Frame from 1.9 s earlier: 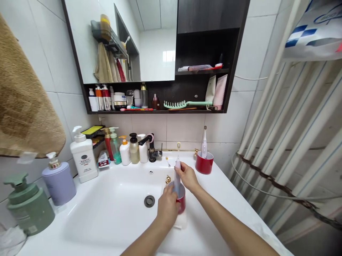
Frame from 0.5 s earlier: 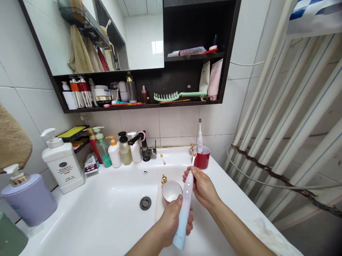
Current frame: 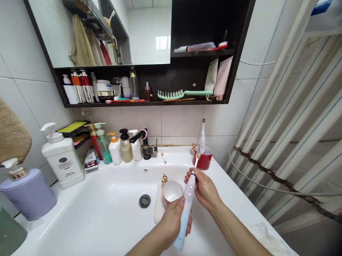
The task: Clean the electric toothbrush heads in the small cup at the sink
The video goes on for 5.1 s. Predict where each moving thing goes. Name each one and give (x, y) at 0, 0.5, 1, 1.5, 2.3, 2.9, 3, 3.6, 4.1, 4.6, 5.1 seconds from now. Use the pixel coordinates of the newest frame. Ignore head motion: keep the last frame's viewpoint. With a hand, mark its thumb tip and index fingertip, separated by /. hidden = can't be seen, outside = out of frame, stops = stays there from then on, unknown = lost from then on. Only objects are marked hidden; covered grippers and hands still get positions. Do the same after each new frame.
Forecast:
pink and blue electric toothbrush handle: (186, 212) (177, 204) (175, 198) (173, 197) (185, 214) (185, 215) (185, 213) (185, 215) (180, 177) (174, 181) (184, 143)
red cup with gold handle: (173, 194) (173, 194) (173, 194) (173, 194) (173, 194) (173, 194) (173, 194) (173, 194) (175, 201) (177, 200) (186, 161)
white brush head with beige bristles: (197, 162) (191, 157) (170, 156) (167, 158) stops
white brush head with yellow bristles: (164, 158) (164, 158) (164, 158) (174, 159) (201, 161) (200, 162) (198, 161) (196, 160) (200, 140) (174, 155) (184, 125)
left hand: (182, 193)/(190, 210) (173, 187)/(184, 203) (168, 184)/(178, 196) (167, 181)/(176, 194) (183, 197)/(188, 212) (182, 197)/(189, 211) (181, 194)/(188, 210) (182, 196)/(188, 211) (167, 183)/(173, 184) (172, 205)/(179, 199) (187, 160)/(188, 157)
right hand: (194, 168)/(192, 169) (187, 156)/(184, 159) (170, 154)/(172, 152) (163, 156)/(163, 155) (198, 164)/(198, 167) (195, 166)/(198, 173) (193, 167)/(198, 175) (192, 167)/(194, 175) (184, 170)/(184, 169) (175, 181)/(173, 179) (186, 145)/(184, 144)

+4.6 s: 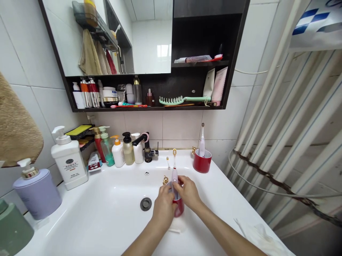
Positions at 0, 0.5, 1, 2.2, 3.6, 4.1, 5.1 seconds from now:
pink and blue electric toothbrush handle: (175, 183) (184, 147) stops
Hello Kitty electric toothbrush handle: (202, 149) (202, 149) (202, 149) (202, 149) (162, 170) (174, 219) (179, 225)
red cup with gold handle: (177, 203) (186, 164) (185, 161) (183, 157) stops
red cup with gold handle: (202, 161) (202, 161) (202, 161) (202, 161) (174, 197) (175, 194) (175, 194)
white brush head with yellow bristles: (174, 158) (184, 129) stops
white brush head with gray bristles: (203, 129) (203, 129) (203, 129) (203, 129) (150, 141) (174, 170) (193, 169)
left hand: (173, 207)/(179, 200) (187, 163)/(188, 160) (188, 154)/(187, 152) (170, 152)/(181, 176) (164, 167)/(163, 163) (178, 199)/(179, 191) (181, 201)/(188, 214)
right hand: (175, 183)/(173, 182) (186, 148)/(184, 147) (186, 147)/(185, 144) (195, 154)/(193, 171) (179, 204)/(177, 202) (185, 182)/(179, 177) (191, 178)/(188, 183)

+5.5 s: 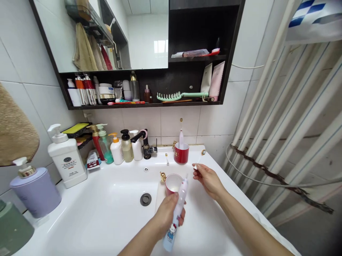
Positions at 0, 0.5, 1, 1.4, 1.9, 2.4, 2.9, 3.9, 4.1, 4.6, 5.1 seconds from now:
Hello Kitty electric toothbrush handle: (177, 214) (164, 199) (166, 200) (165, 200) (172, 205) (181, 214) (180, 215) (179, 213) (177, 212) (176, 213) (179, 171)
white brush head with beige bristles: (167, 158) (167, 158) (167, 158) (167, 158) (182, 155) (193, 165) (192, 165) (189, 163) (190, 164) (188, 162) (198, 139)
white brush head with gray bristles: (200, 159) (162, 155) (164, 156) (165, 157) (161, 157) stops
left hand: (176, 189)/(183, 203) (158, 176)/(168, 184) (160, 176)/(171, 187) (162, 177)/(171, 187) (167, 182)/(177, 195) (182, 194)/(189, 208) (180, 193)/(188, 208) (177, 191)/(185, 204) (177, 191)/(183, 204) (173, 188)/(184, 201) (171, 192)/(172, 183)
right hand: (195, 164)/(192, 166) (162, 157)/(163, 156) unknown

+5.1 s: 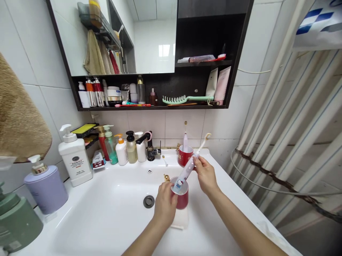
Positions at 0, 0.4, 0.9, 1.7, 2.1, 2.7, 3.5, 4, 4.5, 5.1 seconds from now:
pink and blue electric toothbrush handle: (185, 145) (185, 145) (185, 145) (185, 145) (182, 179) (193, 178) (188, 212) (189, 215) (187, 214) (184, 211)
Hello Kitty electric toothbrush handle: (185, 174) (181, 179) (210, 155) (207, 147) stops
red cup with gold handle: (185, 156) (185, 156) (185, 156) (188, 160) (182, 193) (181, 202) (177, 193) stops
red cup with gold handle: (181, 195) (184, 195) (213, 170) (207, 159) stops
white brush head with beige bristles: (204, 142) (182, 154) (214, 132) (209, 129) stops
white brush head with yellow bristles: (185, 127) (185, 127) (185, 127) (185, 127) (183, 151) (207, 138) (198, 164) (198, 164) (199, 164) (204, 161)
left hand: (176, 195)/(177, 186) (181, 198)/(186, 196) (209, 170)/(211, 169) (191, 160)/(189, 158) (183, 197)/(185, 192) (180, 199)/(182, 192) (185, 193)/(195, 207) (188, 195)/(195, 209) (184, 192)/(194, 210) (182, 190)/(190, 207)
right hand: (194, 158)/(189, 154) (182, 166)/(178, 165) (211, 145)/(207, 146) (212, 138)/(210, 136) (181, 166)/(178, 166) (198, 156)/(194, 155) (196, 170)/(193, 172) (197, 170)/(192, 173) (196, 171)/(194, 172) (197, 166)/(194, 167)

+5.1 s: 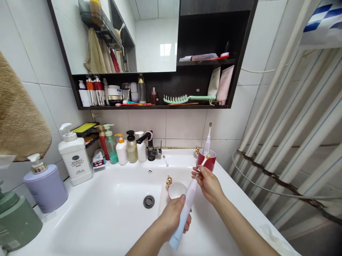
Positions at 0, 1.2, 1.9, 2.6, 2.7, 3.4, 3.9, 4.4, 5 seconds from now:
pink and blue electric toothbrush handle: (184, 213) (182, 206) (187, 216) (188, 219) (189, 219) (187, 216) stops
white brush head with yellow bristles: (204, 161) (170, 159) stops
white brush head with gray bristles: (166, 161) (183, 166) (203, 167) (200, 166) (201, 166) (197, 165) (196, 164) (200, 164) (200, 164)
left hand: (182, 191)/(190, 209) (175, 186)/(185, 201) (186, 196)/(193, 213) (185, 194)/(194, 213) (185, 195)/(195, 214) (184, 194)/(192, 209) (183, 192)/(194, 207) (183, 192)/(194, 209) (185, 195)/(193, 209)
right hand: (197, 167)/(194, 168) (179, 160)/(179, 164) (200, 169)/(200, 172) (198, 169)/(199, 175) (198, 169)/(200, 176) (193, 172)/(190, 179) (194, 171)/(191, 179) (197, 169)/(192, 175) (197, 170)/(192, 177)

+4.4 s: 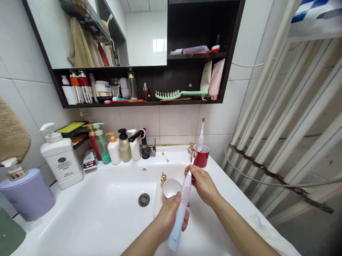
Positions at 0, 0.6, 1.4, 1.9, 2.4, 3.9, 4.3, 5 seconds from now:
pink and blue electric toothbrush handle: (182, 211) (182, 211) (160, 189) (161, 190) (161, 190) (173, 180) (176, 162) (180, 141)
red cup with gold handle: (172, 191) (172, 191) (172, 191) (172, 191) (172, 191) (174, 201) (178, 181) (181, 155)
white brush head with gray bristles: (193, 160) (193, 160) (138, 162) (135, 164) (136, 164) (169, 149) (175, 139) (179, 124)
left hand: (176, 189)/(188, 205) (177, 192)/(186, 206) (143, 169)/(147, 169) (144, 168)/(147, 171) (144, 169)/(147, 171) (170, 209)/(175, 202) (177, 184)/(182, 182) (180, 154)/(183, 150)
right hand: (190, 166)/(185, 171) (190, 166)/(185, 173) (165, 198)/(158, 195) (165, 199)/(159, 191) (165, 199)/(161, 198) (171, 176)/(170, 178) (174, 164)/(173, 165) (178, 143)/(178, 141)

